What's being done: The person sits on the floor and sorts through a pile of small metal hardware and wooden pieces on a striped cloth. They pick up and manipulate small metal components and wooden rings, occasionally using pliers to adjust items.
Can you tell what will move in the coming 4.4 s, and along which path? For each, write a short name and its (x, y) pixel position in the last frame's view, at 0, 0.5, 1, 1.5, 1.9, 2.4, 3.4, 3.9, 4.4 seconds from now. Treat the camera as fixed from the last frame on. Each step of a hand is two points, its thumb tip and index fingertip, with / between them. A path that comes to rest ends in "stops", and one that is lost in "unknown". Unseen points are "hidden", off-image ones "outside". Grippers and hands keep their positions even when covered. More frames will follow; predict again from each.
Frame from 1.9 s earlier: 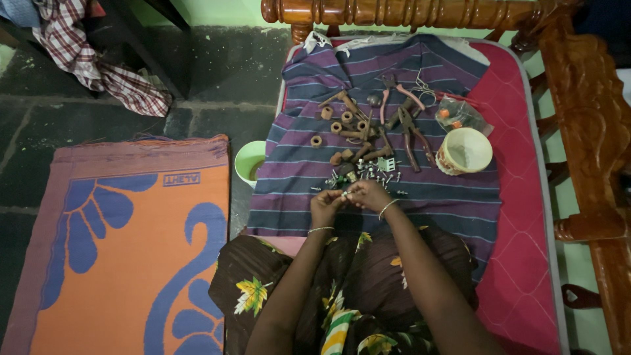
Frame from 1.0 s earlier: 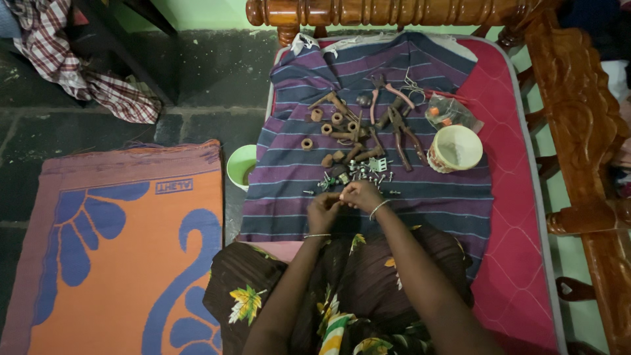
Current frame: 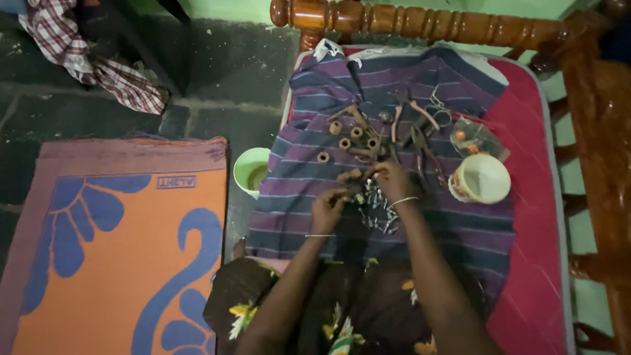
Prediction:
rusty hex nut: (355, 174) (345, 172) (344, 162) (338, 162) (336, 161) (337, 165) (366, 144) stops
short rusty bolt: (344, 177) (335, 176) (338, 170) (332, 171) (330, 171) (331, 175) (341, 182) stops
left hand: (343, 198)/(343, 191) (337, 177)/(338, 171) (344, 178)/(343, 159) (331, 171)/(338, 166) (329, 169)/(339, 171) (331, 170)/(338, 169) (317, 94)/(306, 93) (279, 64)/(269, 55) (314, 69)/(311, 64)
right hand: (376, 176)/(374, 171) (354, 174)/(350, 168) (346, 169)/(344, 156) (342, 174)/(346, 149) (341, 172)/(341, 146) (337, 177)/(340, 151) (365, 155)/(365, 147) stops

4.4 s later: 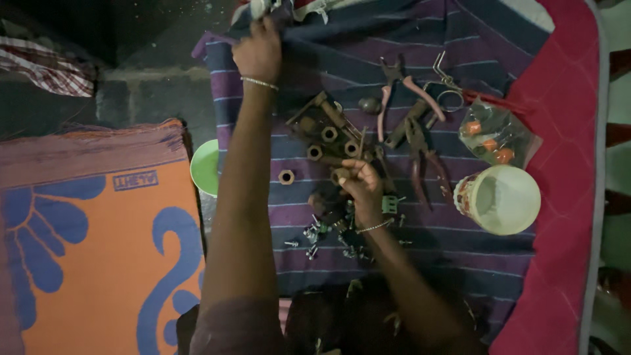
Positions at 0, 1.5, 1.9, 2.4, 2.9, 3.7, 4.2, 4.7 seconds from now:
purple striped cloth: (370, 156) (360, 166) stops
rusty hex nut: (340, 177) (325, 172) (345, 180) (369, 190) (393, 200) (355, 200) (358, 198) hidden
rusty hex nut: (314, 153) (314, 153) (296, 162) (286, 168) stops
left hand: (268, 33)/(263, 24) (303, 203)/(290, 180) (305, 205)/(292, 182) (308, 207)/(294, 184) (304, 206)/(293, 185) (316, 213)/(312, 201) (320, 156)/(321, 132) (339, 145)/(319, 101)
right hand: (342, 179)/(344, 163) (320, 180)/(318, 163) (297, 165)/(291, 154) (321, 167)/(313, 153) (402, 195)/(387, 191) (355, 199)/(351, 193) (353, 194)/(353, 188) (349, 194)/(349, 189)

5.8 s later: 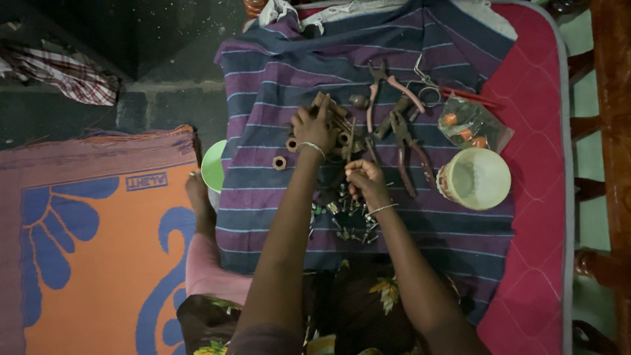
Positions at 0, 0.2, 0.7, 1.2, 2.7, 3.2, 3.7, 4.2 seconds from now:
right hand: (347, 172)/(347, 169) (348, 172)/(347, 169) (346, 172)/(347, 169) (346, 172)/(346, 169) (360, 171)/(359, 167) (357, 170)/(356, 166) (351, 173)/(350, 170) (345, 175)/(344, 172)

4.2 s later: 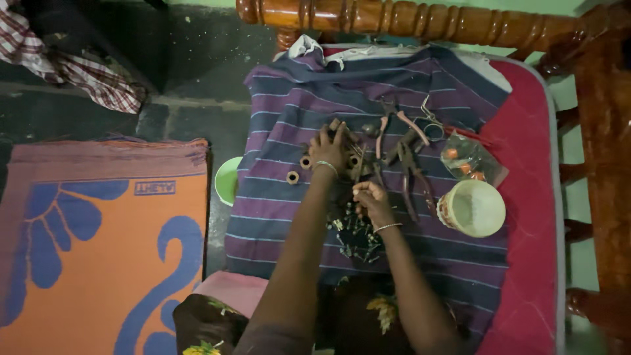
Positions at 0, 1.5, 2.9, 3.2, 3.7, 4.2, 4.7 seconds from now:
dark red-handled pliers: (410, 172) (410, 172) (406, 171) (416, 174) (429, 168) (442, 149) (442, 149)
rusty hex nut: hidden (315, 159) (321, 171) stops
pale green terminal block: hidden hidden (380, 205) (384, 219) hidden hidden hidden
left hand: (349, 152)/(343, 123) (327, 167)/(326, 157) (366, 207)/(359, 193) (371, 218)/(367, 205) (371, 196)/(367, 174) (358, 170)/(356, 149) (374, 175)/(382, 160)
right hand: (356, 192)/(355, 190) (366, 183)/(356, 186) (409, 187)/(418, 191) (415, 188)/(424, 196) (409, 178)/(415, 175) (371, 184)/(372, 154) (376, 179)/(376, 173)

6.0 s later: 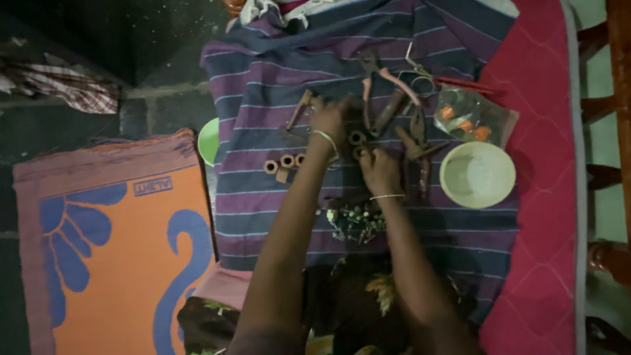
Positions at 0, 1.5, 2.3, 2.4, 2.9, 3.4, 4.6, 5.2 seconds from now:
pink-handled cutting pliers: (376, 77) (376, 77) (376, 77) (378, 78) (418, 113) stops
rusty hex nut: (356, 138) (356, 138) (356, 138) (356, 138) (356, 138) (356, 138) (301, 151) (288, 117)
dark metal ball: (351, 103) (364, 134) hidden hidden hidden hidden hidden hidden
left hand: (343, 125)/(348, 94) (354, 135)/(344, 116) (382, 108)/(365, 83) (388, 100)/(369, 89) (405, 136)/(406, 121) (324, 158)/(328, 144) (304, 158)/(307, 150) (282, 127)/(279, 108)
right hand: (363, 151)/(371, 157) (395, 135)/(385, 143) (405, 137)/(401, 141) (406, 139)/(403, 142) (414, 146)/(405, 142) (410, 140)/(402, 145) (339, 166)/(340, 160) (342, 166)/(341, 159)

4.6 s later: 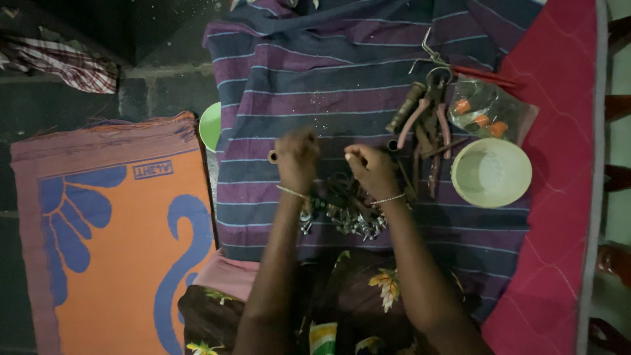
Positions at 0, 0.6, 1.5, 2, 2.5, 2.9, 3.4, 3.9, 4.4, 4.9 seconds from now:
rusty hex nut: hidden hidden (349, 164) (341, 150) (323, 101) (324, 107) stops
rusty hex nut: (311, 150) (311, 150) (311, 150) (311, 150) (311, 150) (311, 150) (311, 150) (323, 155) (357, 103) (355, 105)
rusty hex nut: (308, 141) (293, 102) stops
left hand: (309, 147)/(313, 139) (287, 113)/(284, 92) (340, 175)/(340, 157) (342, 156)/(343, 142) (317, 108)/(321, 91) (308, 160)/(306, 146) (305, 197)/(301, 183) (314, 199)/(305, 184) stops
right hand: (347, 156)/(347, 149) (349, 156)/(349, 148) (345, 172)/(348, 133) (359, 160)/(359, 127) (361, 155)/(363, 128) (361, 153)/(363, 128) (354, 159)/(354, 140) (329, 148)/(330, 137) (361, 103)/(363, 88) (320, 157)/(303, 140)

